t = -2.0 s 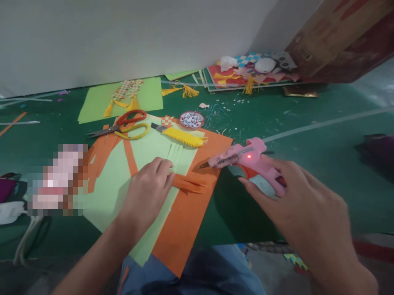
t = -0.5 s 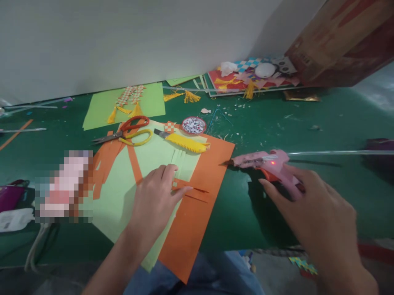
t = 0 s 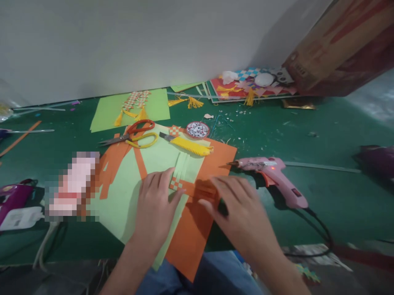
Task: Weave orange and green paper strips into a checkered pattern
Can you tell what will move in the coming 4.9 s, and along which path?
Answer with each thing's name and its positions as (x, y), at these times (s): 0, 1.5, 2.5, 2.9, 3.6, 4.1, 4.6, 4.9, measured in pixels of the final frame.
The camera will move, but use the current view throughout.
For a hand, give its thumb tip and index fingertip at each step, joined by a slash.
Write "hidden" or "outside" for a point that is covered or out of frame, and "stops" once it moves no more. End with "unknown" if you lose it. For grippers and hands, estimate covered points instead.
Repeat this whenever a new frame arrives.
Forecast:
woven orange and green paper strips: (179, 185) (175, 187) (176, 186) (175, 186) (175, 184) (187, 198) stops
left hand: (179, 188)/(175, 171) (177, 187)/(174, 167) (180, 183)/(176, 165) (180, 184)/(176, 166) (182, 185)/(180, 168) (193, 199)/(193, 184) (191, 200)/(187, 199) (191, 198)/(184, 200)
right hand: (207, 197)/(212, 180) (247, 171)/(243, 187) (232, 180)/(231, 189) (255, 167)/(254, 183) (201, 188)/(200, 196) (195, 194)/(197, 203) (199, 192)/(205, 205) (199, 192)/(202, 205)

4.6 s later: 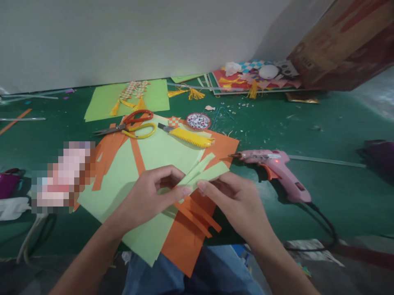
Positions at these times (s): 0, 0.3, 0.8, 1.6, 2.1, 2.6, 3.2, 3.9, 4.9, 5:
woven orange and green paper strips: (187, 188) (185, 189) (178, 183) (184, 212) (173, 189) (173, 174) (182, 179) (184, 176) (179, 176) (180, 176)
left hand: (189, 190)/(184, 189) (189, 187)/(181, 191) (181, 175)/(169, 186) (193, 216)/(196, 203) (179, 188)/(175, 178) (169, 174)/(170, 168) (175, 176)/(176, 178) (170, 172)/(174, 178) (171, 174)/(176, 177) (168, 174)/(177, 175)
right hand: (197, 181)/(204, 195) (198, 181)/(201, 195) (214, 178)/(213, 189) (211, 206)/(207, 174) (202, 184)/(195, 176) (211, 176)/(202, 170) (195, 179)/(190, 179) (204, 177)/(198, 174) (201, 192)/(179, 169) (200, 194)/(178, 167)

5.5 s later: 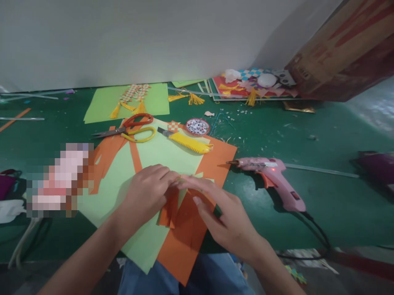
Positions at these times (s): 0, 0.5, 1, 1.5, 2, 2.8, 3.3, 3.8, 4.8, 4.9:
pink hot glue gun: (272, 170) (272, 170) (272, 170) (272, 170) (250, 168) (220, 165) (219, 166) (220, 166) (237, 165) (245, 165)
left hand: (165, 180)/(175, 184) (177, 182)/(174, 185) (180, 180)/(175, 183) (178, 176)/(176, 183) (177, 176)/(174, 185) (177, 176)/(170, 187) (177, 176)/(171, 185) (176, 176)/(172, 185) (175, 177)/(179, 178) (176, 177)/(180, 175)
right hand: (198, 198)/(179, 181) (199, 195)/(180, 179) (202, 191)/(185, 177) (232, 183)/(221, 168) unknown

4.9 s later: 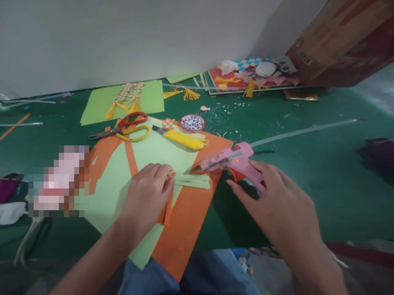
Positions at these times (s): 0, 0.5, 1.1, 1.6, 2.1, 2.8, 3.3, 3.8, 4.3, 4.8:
pink hot glue gun: (238, 161) (260, 162) (268, 156) (263, 156) (255, 162) stops
woven orange and green paper strips: (172, 178) (172, 177) (170, 176) (166, 180) (147, 190) (149, 192) (145, 179) (138, 162) (131, 155) (145, 173)
left hand: (169, 176)/(172, 174) (170, 176)/(172, 169) (170, 177)/(175, 165) (166, 177)/(173, 164) (149, 189)/(161, 172) (152, 194)/(163, 178) (149, 179)/(154, 170) (139, 161)/(139, 155) (132, 154)/(132, 146) (147, 174)/(148, 162)
right hand: (233, 177)/(244, 163) (253, 177)/(266, 167) (258, 171)/(272, 163) (245, 170)/(257, 157) (167, 186)/(164, 186) (171, 167)/(172, 175) (210, 135)/(209, 149) (177, 174)/(178, 175) (175, 175)/(166, 178) (152, 175)/(152, 177)

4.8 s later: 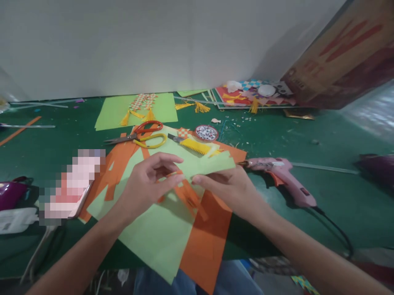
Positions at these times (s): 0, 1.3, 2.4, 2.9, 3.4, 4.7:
pink hot glue gun: (279, 170) hidden (277, 143) stops
woven orange and green paper strips: (182, 175) (170, 167) (130, 139) (154, 154) (160, 162) (138, 151)
red and yellow handled scissors: (135, 136) (135, 136) (135, 136) (129, 138) hidden (144, 110)
left hand: (185, 176)/(182, 165) (173, 165)/(168, 165) (133, 142)/(127, 138) (157, 154)/(154, 154) (166, 159)/(163, 163) (144, 154)/(137, 150)

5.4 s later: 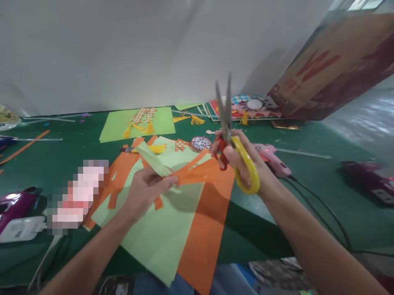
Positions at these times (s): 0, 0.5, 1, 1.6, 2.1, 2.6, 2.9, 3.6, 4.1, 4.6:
woven orange and green paper strips: (174, 177) (161, 153) (161, 155) (173, 160) (174, 160) (176, 162) stops
red and yellow handled scissors: (227, 135) (209, 163) (204, 167) (201, 167) (200, 168) (200, 170) (200, 172) stops
left hand: (177, 176)/(175, 176) (165, 146)/(165, 155) (163, 150)/(164, 158) (178, 159)/(171, 173) (180, 159)/(178, 177) (180, 162)/(189, 181) (181, 164)/(187, 183) (182, 164)/(187, 188) (181, 163)/(186, 186) (181, 167)/(183, 189)
right hand: (222, 147)/(214, 142) (202, 174)/(204, 169) (200, 179)/(201, 174) (197, 185)/(198, 182) (196, 186)/(199, 184) (196, 185)/(198, 185) (197, 186)/(200, 188) (198, 188)/(197, 188) (198, 190)/(196, 190) (196, 187)/(202, 191)

